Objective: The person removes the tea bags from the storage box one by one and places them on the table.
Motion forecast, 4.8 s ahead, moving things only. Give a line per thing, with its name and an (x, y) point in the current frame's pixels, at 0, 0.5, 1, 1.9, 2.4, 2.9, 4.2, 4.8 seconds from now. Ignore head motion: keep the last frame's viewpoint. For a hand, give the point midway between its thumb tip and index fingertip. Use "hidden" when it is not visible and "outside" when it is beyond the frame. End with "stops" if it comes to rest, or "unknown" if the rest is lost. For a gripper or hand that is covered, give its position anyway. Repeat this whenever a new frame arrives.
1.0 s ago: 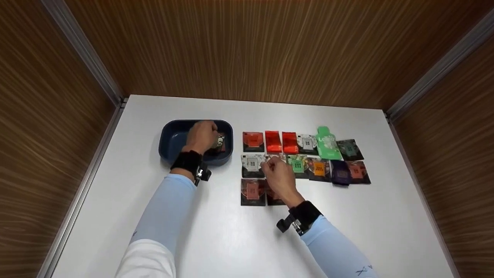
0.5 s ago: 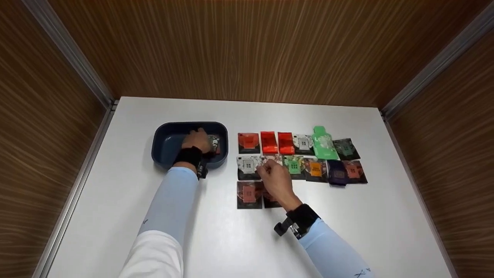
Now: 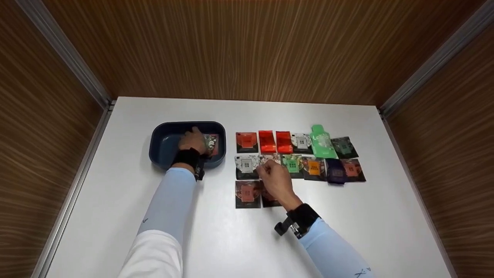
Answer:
dark green floral tea bag: (209, 144) (201, 140) (204, 131) (253, 172) (265, 182) (287, 192) (296, 196) (301, 195)
left hand: (206, 138) (198, 132) (202, 129) (249, 172) (258, 186) (274, 196) (279, 204) (258, 171)
right hand: (265, 168) (263, 171) (263, 174) (265, 164) (277, 176) (300, 190) (313, 188) (291, 175)

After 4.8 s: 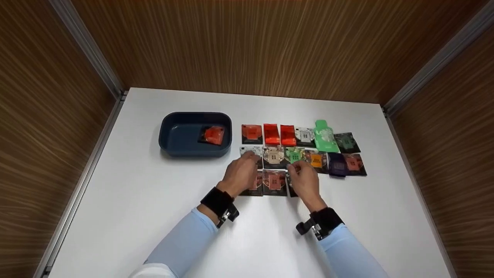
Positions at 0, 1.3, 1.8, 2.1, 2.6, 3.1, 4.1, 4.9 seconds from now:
red-orange tea bag: (212, 135) (218, 134) (217, 135) (212, 133) (209, 130) (208, 121) (267, 164) (314, 173)
left hand: (262, 160) (217, 134) (214, 131) (210, 131) (206, 126) (205, 122) (267, 166) (262, 183)
right hand: (294, 165) (274, 163) (273, 165) (273, 166) (273, 168) (271, 169) (274, 168) (323, 177)

